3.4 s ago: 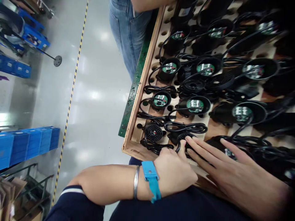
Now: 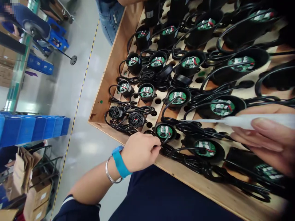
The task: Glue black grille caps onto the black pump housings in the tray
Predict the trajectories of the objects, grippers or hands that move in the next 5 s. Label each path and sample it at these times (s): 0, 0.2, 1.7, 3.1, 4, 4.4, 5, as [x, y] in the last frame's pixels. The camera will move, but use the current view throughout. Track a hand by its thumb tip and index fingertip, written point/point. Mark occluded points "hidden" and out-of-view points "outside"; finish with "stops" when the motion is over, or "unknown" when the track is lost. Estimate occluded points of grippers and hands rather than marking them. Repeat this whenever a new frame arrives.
white glue bottle: hidden hidden [206, 131] [227, 136] [213, 136] [199, 121] [182, 104]
left hand: [158, 147]/[159, 150] [157, 146]/[158, 150] [159, 143]/[161, 145] [152, 131]/[154, 131] [152, 132]/[153, 133] [153, 134]/[154, 136] [152, 136]/[157, 141]

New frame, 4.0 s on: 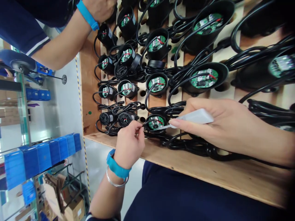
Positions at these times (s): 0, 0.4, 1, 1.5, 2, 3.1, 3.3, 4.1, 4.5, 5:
white glue bottle: [193, 118] [175, 107] [155, 95] [151, 100] [196, 75] hidden hidden hidden hidden hidden
black grille cap: [136, 64] [136, 64] [136, 64] [136, 64] [136, 64] [130, 68] [128, 69] [149, 112] [227, 128] [228, 137]
left hand: [142, 129]/[144, 130] [144, 131]/[146, 133] [143, 134]/[149, 137] [143, 134]/[150, 137] [144, 133]/[148, 136] [131, 77]/[128, 70] [131, 63]/[129, 69] [169, 137]/[139, 110] [147, 140]/[140, 129] [145, 131]/[142, 138]

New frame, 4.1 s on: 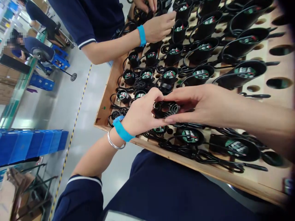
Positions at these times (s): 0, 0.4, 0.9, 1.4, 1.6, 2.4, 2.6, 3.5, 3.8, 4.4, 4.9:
black grille cap: [166, 109] [210, 124] [209, 140] [189, 129] [175, 129] [157, 127] [157, 126] [159, 128] stops
left hand: [178, 122]/[163, 104] [154, 134]/[149, 126] [153, 129]/[148, 134] [151, 128]/[148, 133] [150, 128]/[148, 134] [150, 130]/[148, 137] [150, 130]/[148, 137] [150, 137]/[151, 139] [155, 142]/[156, 145] [166, 153]/[157, 131] [164, 158]/[157, 137]
right hand: [164, 120]/[155, 103] [206, 127]/[191, 111] [217, 137]/[193, 124] [183, 133]/[179, 117] [171, 133]/[165, 120] [158, 127]/[154, 122] [157, 125]/[155, 124] [167, 130]/[157, 121] [167, 128]/[158, 121] [162, 130]/[162, 131] [164, 139]/[159, 132]

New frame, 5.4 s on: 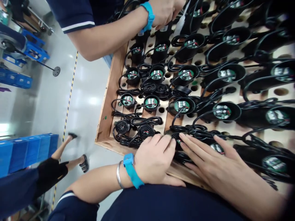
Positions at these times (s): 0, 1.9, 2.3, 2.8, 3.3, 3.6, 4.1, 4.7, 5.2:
black grille cap: [177, 142] [184, 141] stops
left hand: [190, 185]/[174, 143] [185, 177]/[176, 144] [229, 211]/[181, 143] [206, 155]/[185, 146] [216, 168]/[186, 148] [217, 169]/[185, 145] [216, 168]/[188, 148] [218, 168]/[188, 150] [219, 169]/[187, 147]
right hand: [193, 160]/[180, 144] outside unknown

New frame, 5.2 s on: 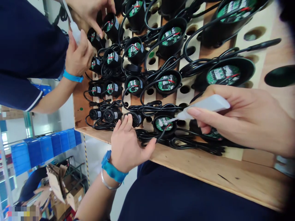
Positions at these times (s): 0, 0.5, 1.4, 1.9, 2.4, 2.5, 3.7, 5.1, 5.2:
white glue bottle: [204, 107] [195, 111] [195, 111] [186, 99] [179, 89] [174, 92] [182, 86] outside [293, 103]
black grille cap: [132, 69] [132, 69] [132, 69] [132, 69] [132, 69] [132, 69] [132, 69] [126, 61] [128, 64]
left hand: [154, 139]/[136, 124] [154, 139]/[137, 123] [153, 138]/[137, 124] [155, 136]/[138, 128] [151, 134]/[144, 130] [152, 135]/[145, 129] [152, 136]/[144, 129] [124, 65]/[126, 63] [120, 66]/[124, 67]
right hand: [185, 111]/[207, 119] [178, 115]/[199, 121] [177, 118]/[198, 122] unknown

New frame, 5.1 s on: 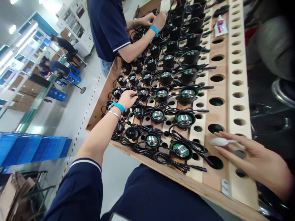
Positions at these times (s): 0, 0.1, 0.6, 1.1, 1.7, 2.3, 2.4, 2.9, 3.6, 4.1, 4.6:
black grille cap: [140, 96] [140, 98] [157, 145] [155, 138] [152, 140] [150, 141] [150, 141] [151, 141] [153, 141] [151, 140] [151, 140]
left hand: [138, 98]/[139, 98] [136, 98]/[138, 99] [153, 137]/[159, 137] [144, 135]/[147, 131] [141, 141]/[142, 145] [142, 141]/[143, 146] [142, 141]/[143, 146] [142, 143]/[144, 147] [144, 149]/[144, 153] [140, 143]/[140, 149] [141, 147]/[146, 142]

